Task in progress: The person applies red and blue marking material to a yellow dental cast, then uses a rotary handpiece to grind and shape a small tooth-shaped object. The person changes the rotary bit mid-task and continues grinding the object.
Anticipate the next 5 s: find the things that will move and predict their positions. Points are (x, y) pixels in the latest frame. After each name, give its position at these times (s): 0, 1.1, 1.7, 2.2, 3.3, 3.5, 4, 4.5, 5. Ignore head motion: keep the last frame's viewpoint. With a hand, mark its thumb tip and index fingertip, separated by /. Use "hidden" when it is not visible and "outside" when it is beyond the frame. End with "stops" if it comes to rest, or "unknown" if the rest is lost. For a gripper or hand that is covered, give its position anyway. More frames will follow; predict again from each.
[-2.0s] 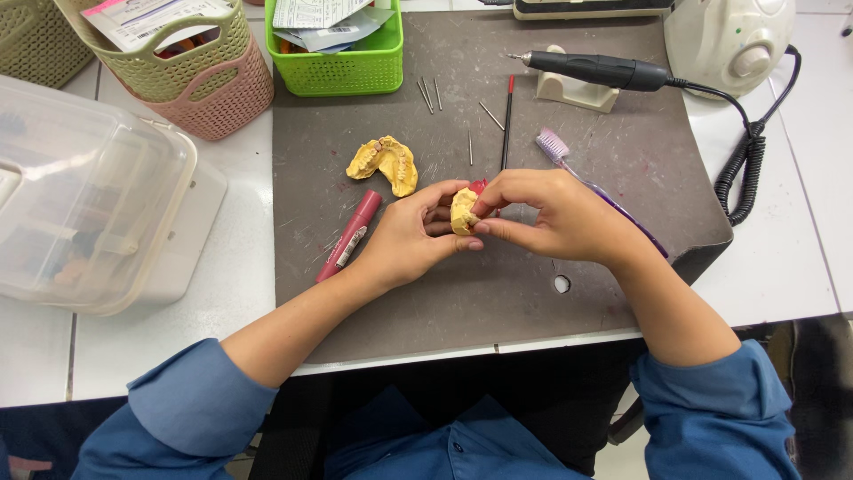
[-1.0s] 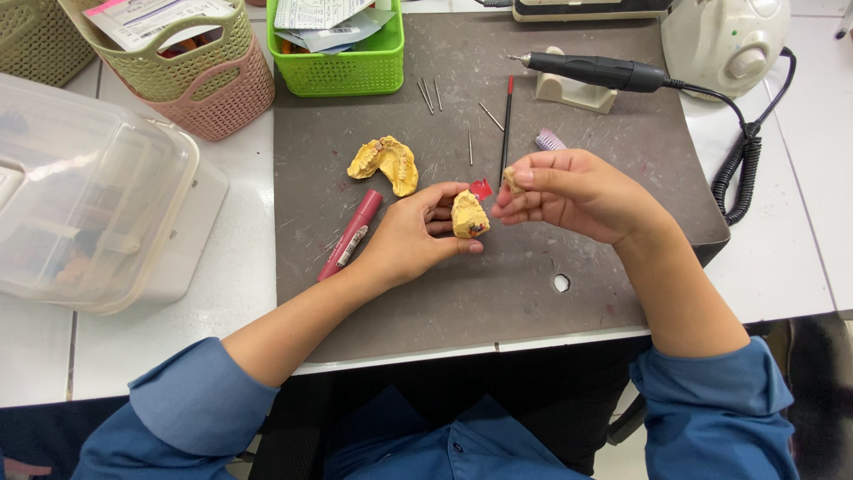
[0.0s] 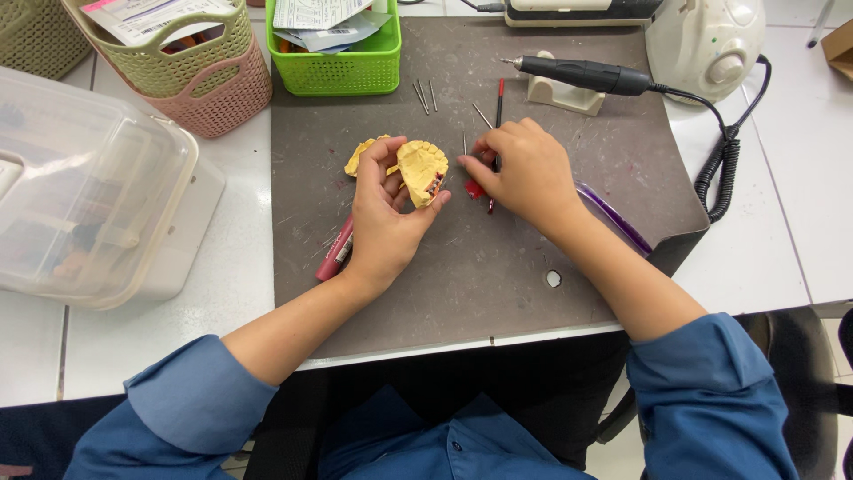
yellow dental cast with red marks: (422, 172) (442, 187) (452, 191) (485, 195) (451, 241) (451, 241) (450, 238) (444, 204) (443, 205)
small tooth-shaped piece: hidden (528, 152) (528, 152) (528, 152) (528, 152) (510, 158) (490, 201) (481, 205) (462, 227)
thin metal bur: (464, 143) (483, 196) (497, 189) (508, 148) (504, 166) stops
left hand: (444, 195)/(404, 140) (470, 210)/(423, 163) (479, 215)/(433, 165) (472, 218)/(498, 205) (474, 278)/(468, 203) (426, 196)/(440, 177) (437, 270)/(431, 234) (439, 244)/(422, 219) (442, 242)/(427, 221)
right hand: (467, 162)/(481, 153) (504, 207)/(500, 198) (514, 201)/(510, 191) (517, 154)/(513, 140) (518, 154)/(515, 139) (511, 160)/(514, 148) (495, 199)/(490, 173) (481, 215)/(481, 191) (475, 226)/(461, 194)

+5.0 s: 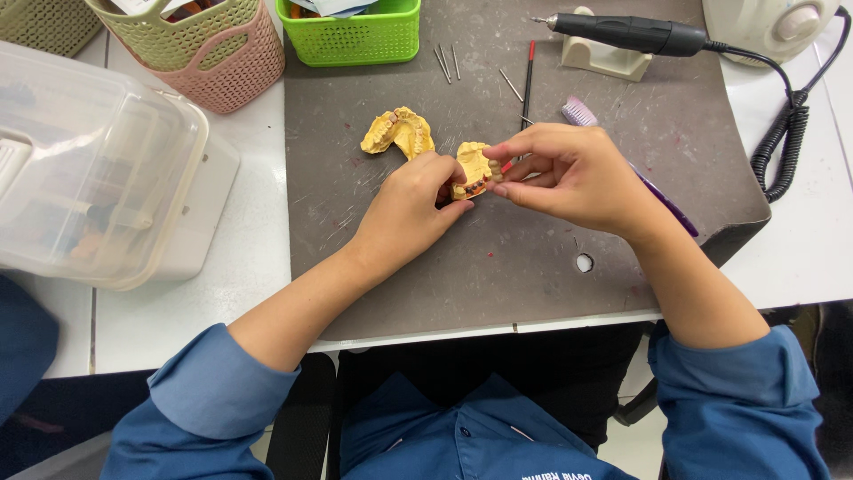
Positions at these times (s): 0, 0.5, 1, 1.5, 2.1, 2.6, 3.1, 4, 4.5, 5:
small tooth-shaped piece: (490, 184) (488, 198) (486, 211) (475, 180) (467, 181) (464, 184) (466, 183) (462, 177) hidden hidden
left hand: (468, 207)/(454, 185) (465, 203)/(460, 163) (461, 202)/(458, 165) (462, 201)/(459, 164) (465, 199)/(463, 160) (466, 198)/(462, 161) (466, 200)/(462, 162) (463, 191)/(459, 158) (467, 158)/(458, 151) (472, 181)/(472, 166)
right hand: (502, 189)/(490, 158) (493, 241)/(503, 226) (499, 222)/(493, 209) (490, 187)/(480, 171) (483, 189)/(476, 172) (479, 193)/(476, 179) (485, 193)/(476, 178) (484, 201)/(481, 164) (574, 79)/(605, 91) (528, 147)/(537, 144)

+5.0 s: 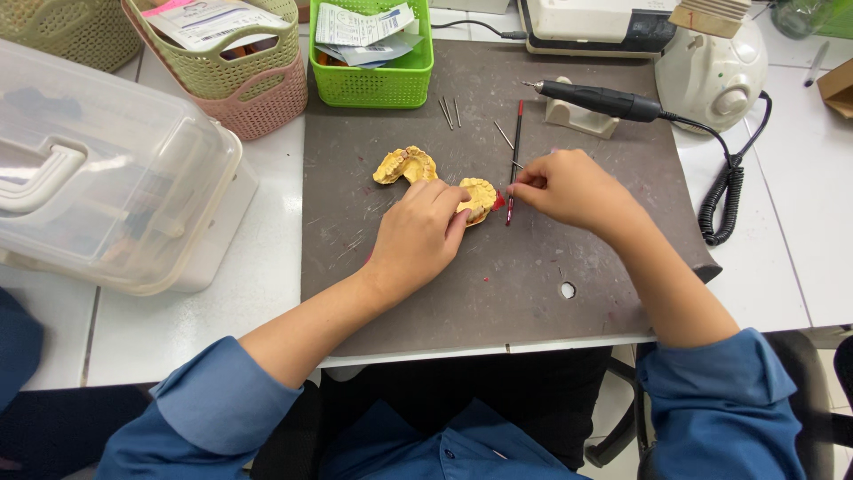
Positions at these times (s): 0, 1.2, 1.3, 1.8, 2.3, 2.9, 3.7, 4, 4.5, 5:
yellow dental cast with red marks: (477, 199) (456, 203) (456, 203) (454, 202) (455, 203) (454, 202) (449, 200) (451, 201) (446, 202) (444, 205)
red and blue marking paper: (498, 201) (486, 203) (486, 203) (485, 201) (491, 180) (479, 196) (470, 207) stops
thin black brush with red tip: (514, 161) (497, 150) stops
left hand: (464, 215)/(464, 202) (456, 230)/(451, 218) (453, 230)/(450, 218) (455, 230)/(447, 217) (456, 232)/(446, 222) (456, 231)/(443, 223) (453, 230)/(443, 220) (456, 231)/(446, 219) (456, 230)/(443, 223) (446, 218)/(439, 222)
right hand: (512, 189)/(520, 187) (485, 220)/(484, 198) (492, 217)/(491, 200) (480, 215)/(479, 201) (497, 185)/(486, 166) (485, 202)/(481, 189) (476, 216)/(470, 198) stops

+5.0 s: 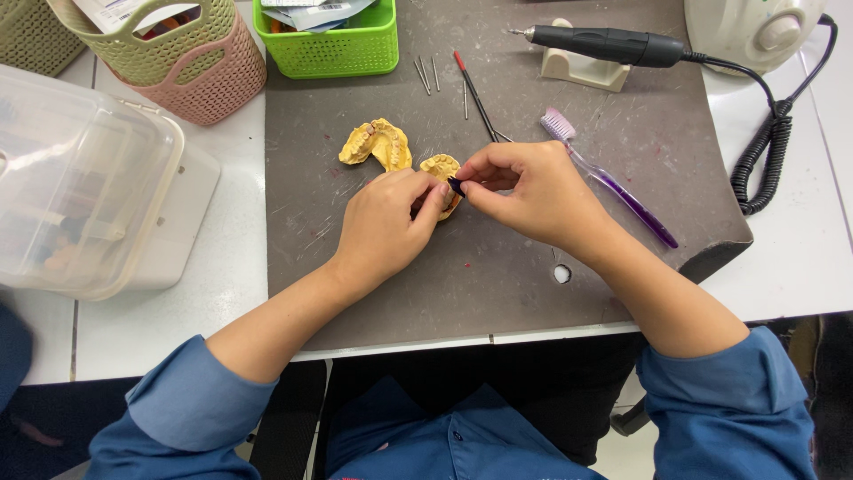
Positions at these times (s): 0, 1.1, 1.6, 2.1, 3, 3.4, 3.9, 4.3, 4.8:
small tooth-shaped piece: hidden hidden (452, 217) hidden hidden hidden hidden (440, 192) (436, 187)
red and blue marking paper: (456, 185) (464, 174) (480, 159) (491, 159) (488, 176) (492, 172) (489, 169) (473, 171) (460, 175)
left hand: (444, 192)/(438, 196) (459, 224)/(455, 208) (451, 235)/(440, 223) (451, 247)/(440, 234) (430, 238)/(434, 233) (438, 235)/(450, 220) (452, 248)/(454, 235) (441, 203)/(442, 188) (443, 197)/(439, 183)
right hand: (471, 189)/(464, 174) (478, 177)/(475, 163) (494, 162)/(489, 147) (509, 163)/(500, 148) (499, 180)/(493, 167) (504, 175)/(500, 164) (503, 175)/(499, 163) (487, 175)/(482, 162) (475, 180)/(471, 164)

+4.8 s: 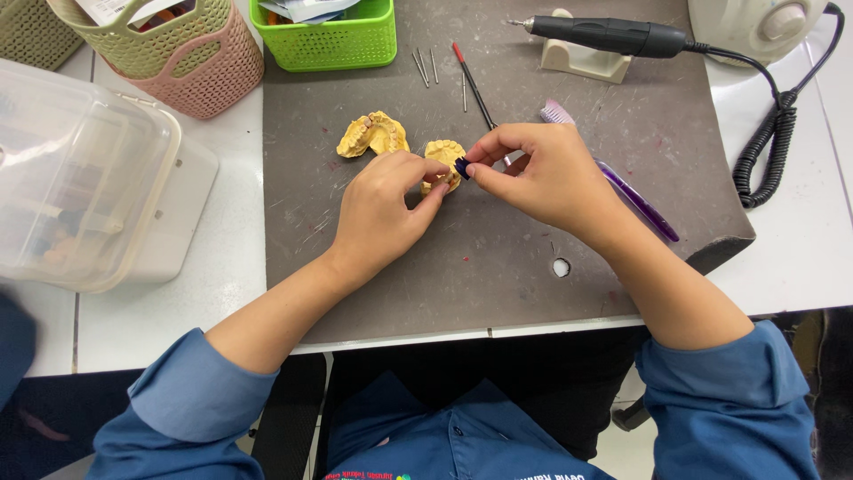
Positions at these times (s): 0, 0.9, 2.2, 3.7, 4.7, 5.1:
left hand: (445, 188)/(441, 175) (446, 191)/(442, 177) (448, 197)/(450, 181) (448, 197)/(442, 194) (443, 189)/(438, 169) (443, 185)/(432, 176)
right hand: (478, 171)/(473, 156) (471, 177)/(462, 163) (469, 172)/(463, 160) (468, 189)/(465, 170) (474, 168)/(469, 154) (472, 166)/(467, 150)

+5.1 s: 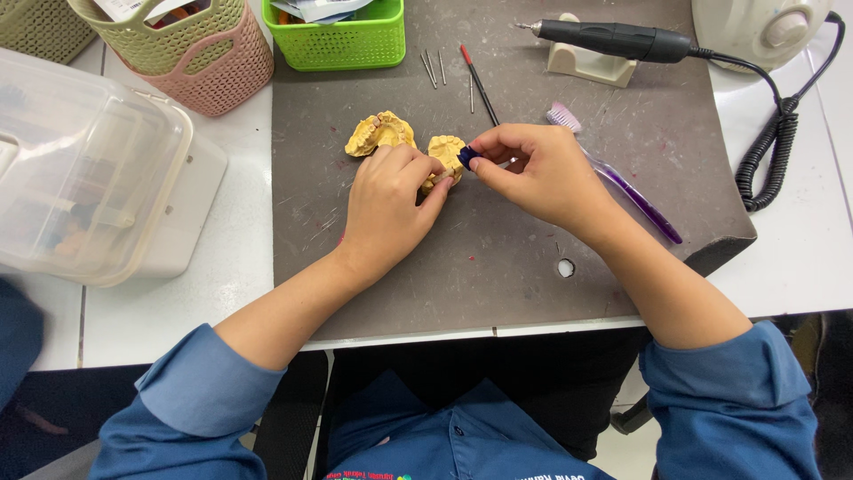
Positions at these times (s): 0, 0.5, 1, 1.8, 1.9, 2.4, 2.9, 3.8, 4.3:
left hand: (448, 185)/(437, 176) (446, 191)/(435, 182) (448, 192)/(439, 176) (449, 186)/(436, 182) (449, 187)/(438, 185) (444, 197)/(433, 191) (442, 193)/(446, 159) (443, 201)/(426, 192) (440, 194)/(433, 186)
right hand: (477, 166)/(472, 150) (471, 165)/(465, 148) (471, 172)/(464, 152) (469, 175)/(461, 153) (472, 171)/(464, 152) (470, 175)/(462, 151) (469, 173)/(461, 149) (471, 173)/(465, 155) (477, 215)/(473, 207)

